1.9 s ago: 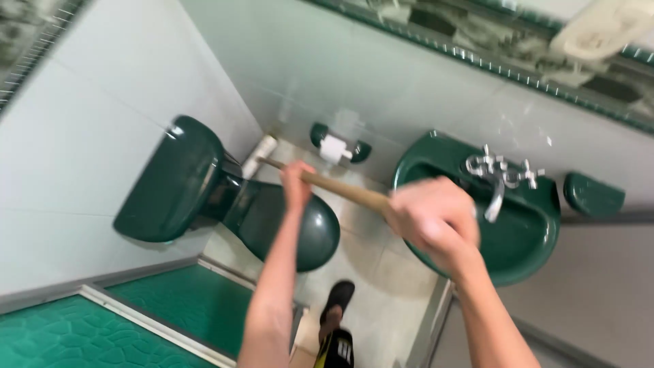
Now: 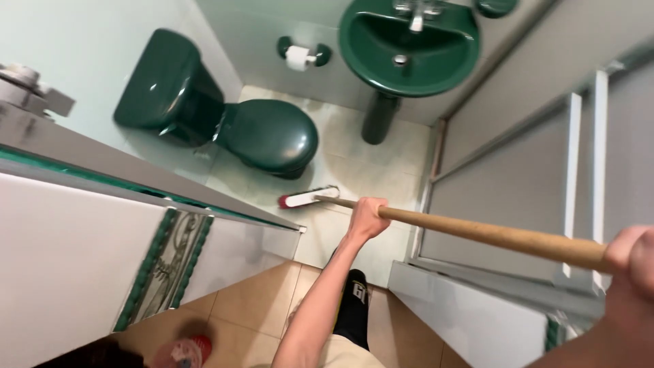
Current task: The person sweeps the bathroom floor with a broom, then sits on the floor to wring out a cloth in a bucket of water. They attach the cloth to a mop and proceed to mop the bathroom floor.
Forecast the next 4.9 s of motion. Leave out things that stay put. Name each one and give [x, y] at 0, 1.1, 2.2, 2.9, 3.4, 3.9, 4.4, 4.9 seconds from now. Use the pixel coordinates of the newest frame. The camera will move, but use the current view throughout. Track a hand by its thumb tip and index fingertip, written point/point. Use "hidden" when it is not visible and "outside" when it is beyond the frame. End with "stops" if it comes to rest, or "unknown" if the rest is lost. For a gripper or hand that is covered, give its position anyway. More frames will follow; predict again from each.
wooden-handled broom: [401, 216] [293, 139] [419, 246] [387, 251] outside outside outside outside
left hand: [380, 215]/[377, 219] [288, 150]/[284, 158] [410, 239]/[409, 241] [382, 225]/[376, 223] [404, 339]/[398, 340] [393, 326]/[383, 332] outside [409, 367]/[392, 366]

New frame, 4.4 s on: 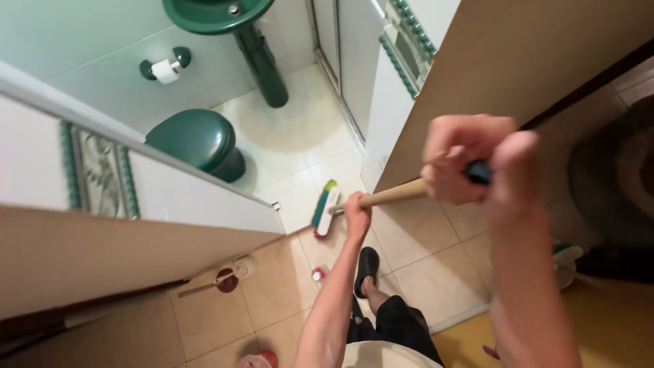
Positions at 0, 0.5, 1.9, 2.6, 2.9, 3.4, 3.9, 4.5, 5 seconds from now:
wooden-handled broom: [376, 198] [358, 196] [326, 171] [312, 208] [293, 209] [415, 194] [346, 119] outside outside
left hand: [366, 200]/[369, 202] [359, 177]/[351, 187] [349, 168]/[339, 174] [340, 194]/[333, 203] [339, 198]/[341, 195] [390, 195]/[386, 201] [337, 133]/[334, 147] [303, 49]/[302, 52] outside
right hand: [525, 141]/[451, 175] [558, 297]/[468, 254] [293, 111]/[312, 157] [190, 209]/[235, 240] [287, 238]/[309, 250] outside/[618, 205] outside/[433, 0] outside outside

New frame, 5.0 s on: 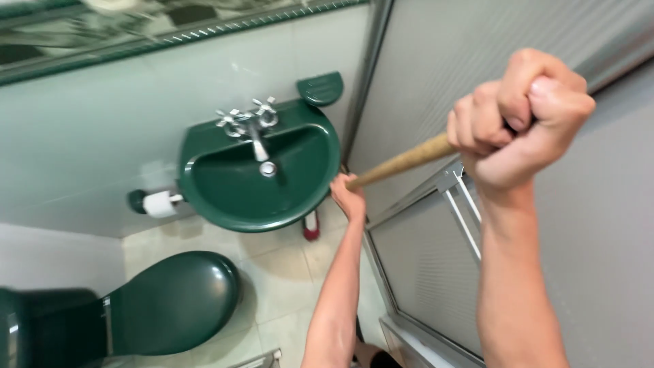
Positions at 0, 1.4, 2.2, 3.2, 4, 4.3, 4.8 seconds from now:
wooden-handled broom: [368, 177] [391, 175] outside hidden outside outside outside
left hand: [355, 186]/[355, 186] [369, 169]/[361, 181] [397, 321]/[386, 329] outside outside outside outside
right hand: [532, 95]/[526, 125] [578, 133]/[517, 164] outside unknown

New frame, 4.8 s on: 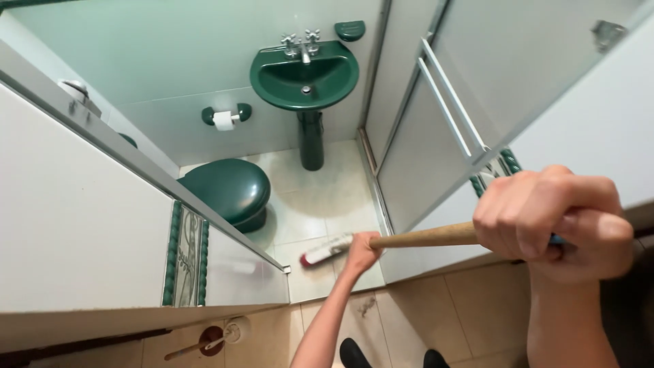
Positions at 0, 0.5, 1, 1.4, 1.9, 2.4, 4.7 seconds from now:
wooden-handled broom: [388, 241] [319, 213] [335, 241] [368, 269] [395, 283] [398, 296] hidden
left hand: [378, 245]/[377, 251] [322, 188]/[316, 187] [348, 216]/[340, 218] [399, 267]/[396, 274] [454, 314]/[446, 325] [447, 345]/[440, 363] [465, 365]/[467, 360]
right hand: [542, 226]/[529, 252] [359, 225]/[363, 239] [400, 245]/[406, 256] [556, 327]/[564, 343] outside outside unknown

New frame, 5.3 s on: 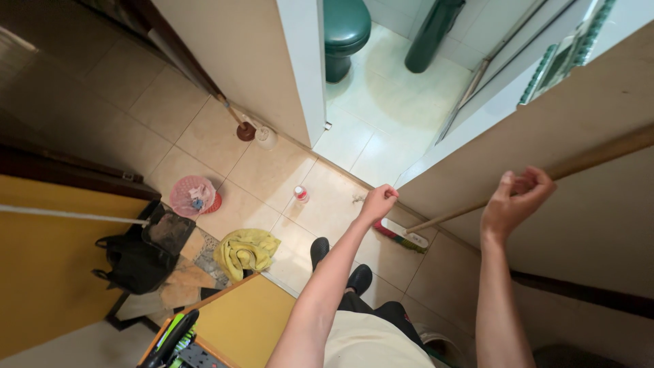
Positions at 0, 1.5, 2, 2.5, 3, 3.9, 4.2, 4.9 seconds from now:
left hand: [393, 198]/[398, 198] [398, 84]/[407, 71] [272, 158]/[274, 153] [233, 327]/[234, 317] [207, 340]/[212, 325] [211, 344]/[211, 334] outside outside
right hand: [512, 175]/[526, 172] [418, 93]/[407, 82] [283, 154]/[268, 143] [231, 319]/[224, 312] [203, 310]/[202, 315] [156, 367]/outside outside outside

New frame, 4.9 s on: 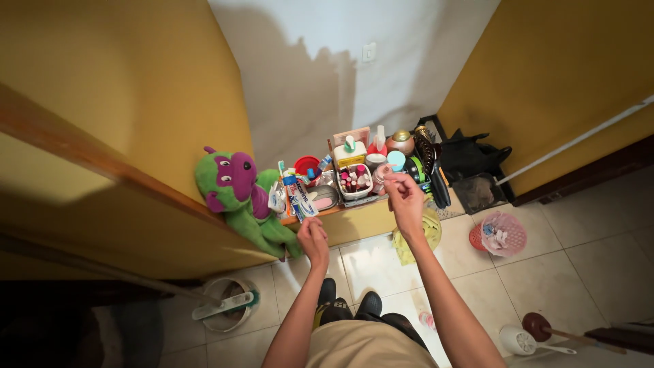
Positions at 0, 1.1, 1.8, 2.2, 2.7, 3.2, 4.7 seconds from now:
left hand: [314, 222]/[321, 225] [357, 144]/[353, 126] [354, 150]/[354, 129] [325, 161]/[323, 148] [331, 200]/[329, 190] [333, 203]/[328, 191] [226, 325]/[228, 324]
right hand: [386, 181]/[386, 174] [365, 140]/[374, 127] [366, 140]/[370, 126] [367, 139]/[365, 125] [436, 150]/[446, 139] [428, 156]/[441, 148] [225, 300]/[223, 287]

